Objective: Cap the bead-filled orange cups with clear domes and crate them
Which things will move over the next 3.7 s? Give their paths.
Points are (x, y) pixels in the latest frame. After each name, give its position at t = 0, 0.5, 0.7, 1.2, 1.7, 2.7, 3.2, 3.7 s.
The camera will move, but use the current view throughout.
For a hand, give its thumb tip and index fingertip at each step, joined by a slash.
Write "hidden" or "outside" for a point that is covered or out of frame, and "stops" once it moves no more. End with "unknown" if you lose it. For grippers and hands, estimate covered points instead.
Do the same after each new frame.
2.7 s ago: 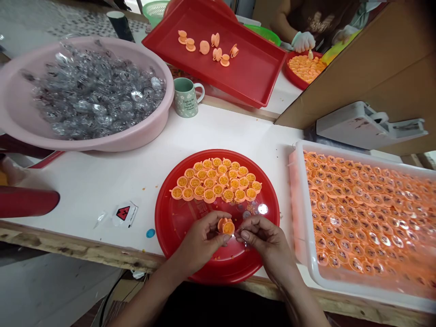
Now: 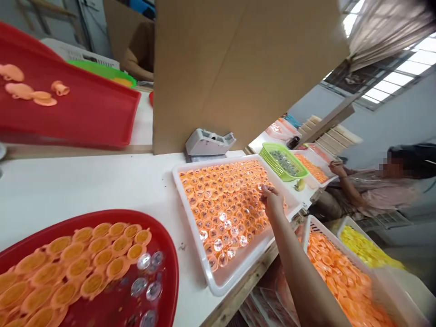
clear plastic dome: hidden hidden hidden (113, 306) outside outside outside outside

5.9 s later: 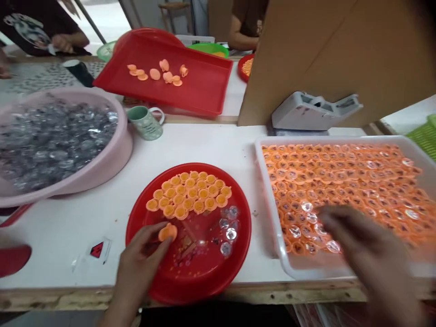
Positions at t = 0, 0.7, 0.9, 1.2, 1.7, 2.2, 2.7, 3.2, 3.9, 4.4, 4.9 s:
orange bead-filled cup: (168, 233) (181, 245) (182, 245) (184, 246) (188, 244) (180, 241) (184, 243) (186, 244) (188, 243) (195, 244) (198, 245)
clear plastic dome: hidden (211, 244) (205, 253) (200, 252) (207, 246) (201, 249) (200, 250) (200, 251) (204, 244) stops
left hand: (171, 234)/(167, 226) (188, 247)/(187, 229) (189, 249)/(190, 235) (194, 253)/(193, 237) (191, 242)/(196, 230) (184, 239)/(187, 229) (189, 240)/(194, 231) (192, 241)/(196, 232) (192, 241)/(196, 232) (195, 243)/(204, 236) (198, 251)/(207, 238)
right hand: (322, 218)/(320, 210) (219, 252)/(209, 250) (207, 254)/(207, 256) (202, 252)/(202, 246) (208, 236)/(210, 237) (211, 264)/(195, 263) (202, 249)/(206, 251) (203, 249)/(206, 245) (207, 244)/(210, 241) (204, 245)/(205, 243) (208, 247)/(209, 246)

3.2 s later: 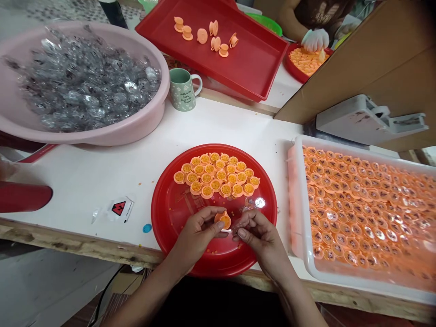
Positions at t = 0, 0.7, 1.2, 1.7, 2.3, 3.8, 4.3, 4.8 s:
orange bead-filled cup: (223, 221) (223, 220) (230, 223) (233, 225) (235, 228) hidden hidden hidden
orange bead-filled cup: (206, 192) (206, 192) (206, 192) (206, 192) (206, 192) hidden hidden (209, 207)
clear plastic dome: (234, 231) (237, 225) (232, 221) (234, 223) (235, 223) hidden hidden hidden
left hand: (229, 219)/(227, 212) (227, 219)/(227, 212) (230, 222)/(236, 217) (232, 230)/(240, 219) (235, 232)/(243, 222) unknown
right hand: (239, 229)/(240, 226) (242, 226)/(244, 223) (234, 226)/(235, 224) (237, 228)/(239, 228) (247, 238)/(239, 236) unknown

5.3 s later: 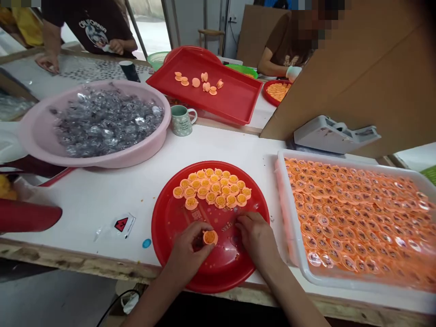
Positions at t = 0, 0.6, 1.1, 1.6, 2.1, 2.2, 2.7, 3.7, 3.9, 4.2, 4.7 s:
orange bead-filled cup: (210, 238) (209, 241) (206, 238) (198, 232) (201, 235) (205, 237) (210, 238) (214, 252) (216, 251) (217, 251) (219, 248)
clear plastic dome: hidden hidden hidden (213, 221) (223, 230) (225, 232) (227, 240) (220, 252) (220, 250) (221, 249) (222, 243)
left hand: (212, 241)/(214, 233) (212, 244)/(216, 234) (212, 242)/(213, 230) (206, 235)/(205, 224) (210, 242)/(209, 228) (213, 243)/(212, 229) (219, 247)/(217, 233) (217, 258)/(225, 243) (216, 260)/(226, 238) (217, 257)/(228, 236) (216, 252)/(226, 239)
right hand: (243, 222)/(236, 225) (247, 233)/(239, 224) (236, 222)/(227, 222) (220, 222)/(215, 225) (226, 230)/(224, 222) (226, 232)/(226, 227) (230, 238)/(232, 231) (220, 250)/(224, 248) (223, 249)/(224, 251) (228, 250)/(223, 252) (233, 254)/(228, 252)

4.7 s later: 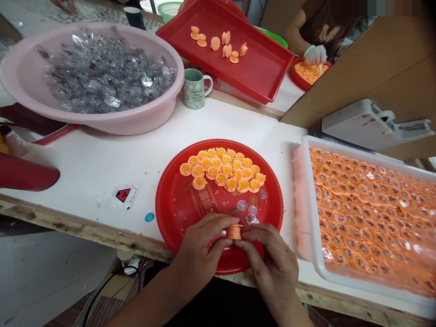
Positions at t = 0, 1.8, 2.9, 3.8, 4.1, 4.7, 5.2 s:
orange bead-filled cup: (234, 232) (318, 184) hidden hidden hidden hidden hidden
orange bead-filled cup: (199, 183) (206, 178) (219, 217) (239, 227) (238, 223) (240, 226) (241, 229)
clear plastic dome: (235, 227) (319, 182) hidden hidden hidden hidden hidden
clear plastic dome: hidden hidden (247, 210) (241, 227) (239, 221) (239, 221) (240, 224)
left hand: (227, 235)/(241, 223) (211, 180)/(202, 175) (223, 220)/(225, 213) (237, 236)/(241, 224) (242, 231)/(242, 232) (238, 235)/(243, 219) (240, 237)/(245, 221)
right hand: (245, 240)/(242, 237) (319, 184)/(321, 188) (250, 207)/(248, 211) (246, 225)/(243, 226) (250, 228)/(245, 228) (251, 235)/(246, 234) (251, 239)/(246, 238)

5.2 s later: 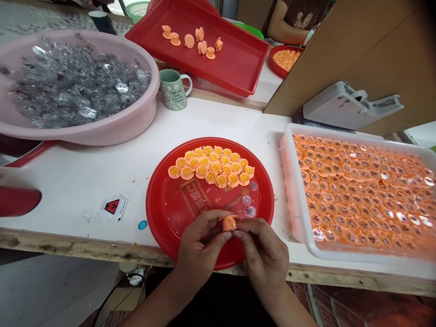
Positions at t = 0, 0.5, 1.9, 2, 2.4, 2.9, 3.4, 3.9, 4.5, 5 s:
orange bead-filled cup: (230, 223) (227, 226) (323, 174) (317, 173) hidden hidden hidden hidden hidden hidden
orange bead-filled cup: (211, 177) (211, 177) (211, 177) (211, 177) (210, 177) (206, 197) (215, 211) (216, 211) (226, 221) (229, 220)
clear plastic dome: (230, 219) (227, 224) (324, 171) (318, 171) hidden hidden hidden hidden hidden hidden
clear plastic dome: hidden hidden hidden hidden (252, 207) (240, 202) (237, 210) (236, 220) (228, 220) (228, 216)
left hand: (230, 231)/(232, 215) (226, 229)/(235, 223) (214, 175)/(214, 170) (216, 174)/(214, 172) (210, 180)/(213, 175) (204, 202)/(208, 191) (216, 215)/(218, 206) (224, 219)/(224, 205) (227, 221)/(239, 207) (230, 228)/(235, 210)
right hand: (242, 232)/(236, 231) (238, 229)/(235, 228) (321, 168)/(327, 174) (315, 168)/(320, 175) (261, 203)/(251, 199) (250, 208)/(242, 206) (241, 211)/(241, 204) (239, 219)/(242, 215) (233, 221)/(229, 220) (240, 222)/(238, 224)

